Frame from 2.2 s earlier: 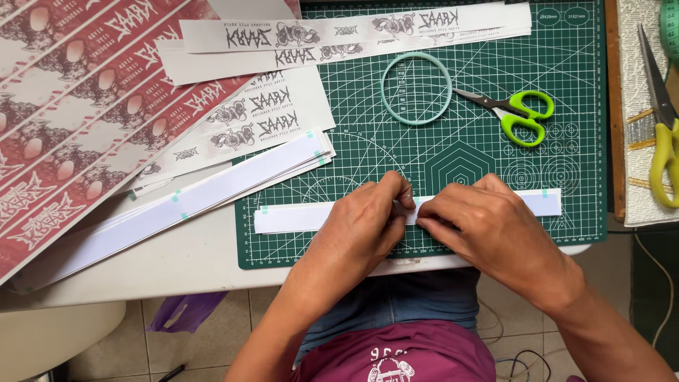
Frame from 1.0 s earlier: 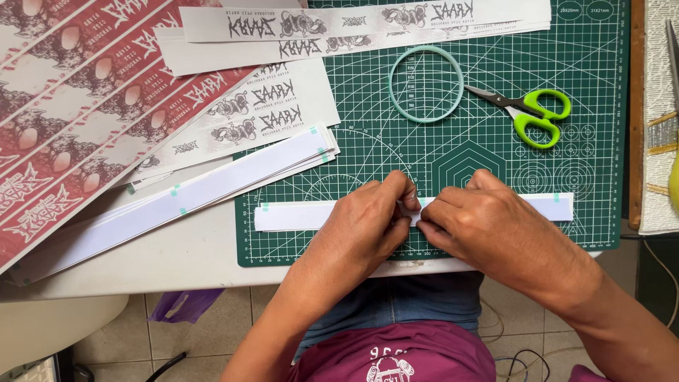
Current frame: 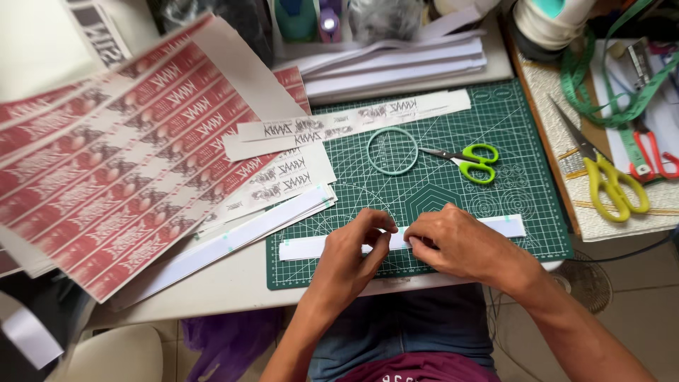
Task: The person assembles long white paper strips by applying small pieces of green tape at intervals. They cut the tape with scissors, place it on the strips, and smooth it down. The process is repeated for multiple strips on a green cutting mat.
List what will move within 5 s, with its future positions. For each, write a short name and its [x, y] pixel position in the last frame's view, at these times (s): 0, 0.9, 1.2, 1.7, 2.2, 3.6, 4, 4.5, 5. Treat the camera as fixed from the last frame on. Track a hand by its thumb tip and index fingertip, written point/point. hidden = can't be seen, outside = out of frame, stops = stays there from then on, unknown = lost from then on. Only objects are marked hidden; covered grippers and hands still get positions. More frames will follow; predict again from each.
left hand: [388, 239]/[388, 224] [380, 283]/[379, 264] [362, 276]/[363, 263] [350, 284]/[349, 283] [293, 287]/[305, 281] [290, 279]/[304, 270] [286, 276]/[298, 270] [280, 250]/[278, 245] [282, 251]/[281, 247]
right hand: [411, 243]/[409, 238] [386, 273]/[385, 263] [377, 271]/[380, 261] [360, 275]/[361, 264] [296, 249]/[297, 240] [292, 250]/[296, 244] stops

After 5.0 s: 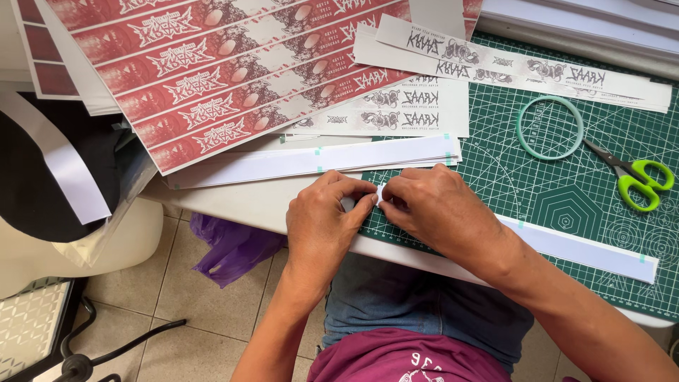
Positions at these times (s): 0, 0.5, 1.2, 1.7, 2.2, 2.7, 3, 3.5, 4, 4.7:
green tape roll: [550, 127] [550, 127] [550, 127] [550, 127] [550, 127] [555, 128] [589, 143] [615, 272] [605, 274] [592, 260]
left hand: [374, 196]/[373, 191] [375, 196]/[372, 189] [368, 202]/[363, 192] [362, 202]/[358, 189] [362, 193]/[359, 183] [552, 169]/[548, 161] [574, 177]/[580, 167] [578, 292]/[584, 268] [545, 265]/[554, 256] [520, 266]/[526, 259]
right hand: [384, 205]/[391, 200] [383, 205]/[393, 203] [375, 212]/[386, 209] [374, 219]/[389, 217] [637, 228]/[642, 217] [637, 287]/[639, 269] [637, 310]/[636, 287] [639, 319]/[638, 293] [649, 300]/[611, 270] [617, 326]/[630, 275]

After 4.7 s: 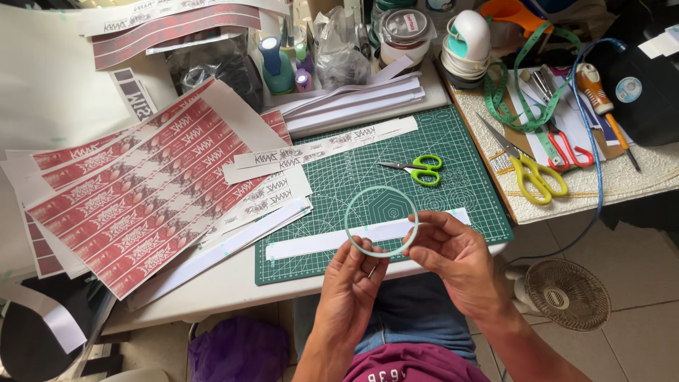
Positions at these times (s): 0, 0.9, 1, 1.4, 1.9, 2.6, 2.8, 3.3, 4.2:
green tape roll: [382, 222] [377, 255] [375, 254] [379, 257] [390, 280] [395, 300] [397, 310] [390, 318] [363, 309]
small green-handled scissors: [414, 169] [414, 169] [414, 169] [414, 169] [414, 169] [414, 169] [414, 169] [414, 169] [454, 272]
left hand: [356, 248]/[361, 243] [393, 283]/[369, 223] [392, 281]/[371, 227] [394, 280]/[377, 231] [412, 309]/[391, 243] [415, 323]/[400, 248] [415, 330]/[399, 256] [403, 334]/[401, 262] [373, 327]/[375, 252]
right hand: [417, 253]/[414, 220] [399, 275]/[401, 229] [400, 269]/[397, 229] [401, 264]/[397, 249] [399, 261]/[400, 253] [399, 261]/[399, 253] [406, 269]/[403, 260] [428, 187]/[429, 178] [468, 311]/[426, 271]

